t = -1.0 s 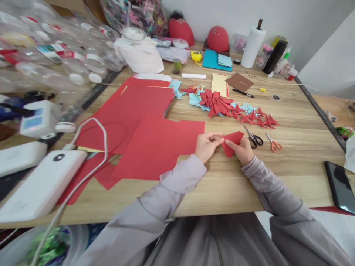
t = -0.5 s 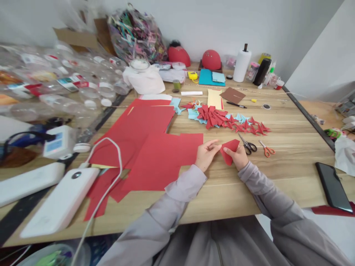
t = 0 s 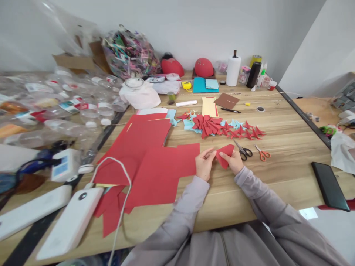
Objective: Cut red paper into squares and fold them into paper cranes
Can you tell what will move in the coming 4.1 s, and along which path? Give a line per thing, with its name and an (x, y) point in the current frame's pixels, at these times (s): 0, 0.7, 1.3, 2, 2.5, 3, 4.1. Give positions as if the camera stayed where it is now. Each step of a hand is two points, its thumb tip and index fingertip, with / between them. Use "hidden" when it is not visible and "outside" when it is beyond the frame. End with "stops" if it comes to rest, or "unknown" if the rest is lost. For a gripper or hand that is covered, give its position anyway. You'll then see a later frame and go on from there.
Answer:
folded red paper piece: (225, 154) (225, 152) (218, 147) (226, 150) (226, 154) (228, 155) (227, 158)
left hand: (218, 151)/(215, 147) (221, 150)/(218, 151) (210, 146)/(209, 147) (223, 152)/(219, 150) (224, 154)/(220, 152) (221, 152)/(219, 148) (222, 151)/(220, 149)
right hand: (219, 152)/(219, 153) (216, 156)/(219, 154) (220, 162)/(222, 156) (219, 156)/(221, 152) (222, 153)/(223, 151) (223, 152)/(225, 152) (224, 152)/(226, 152)

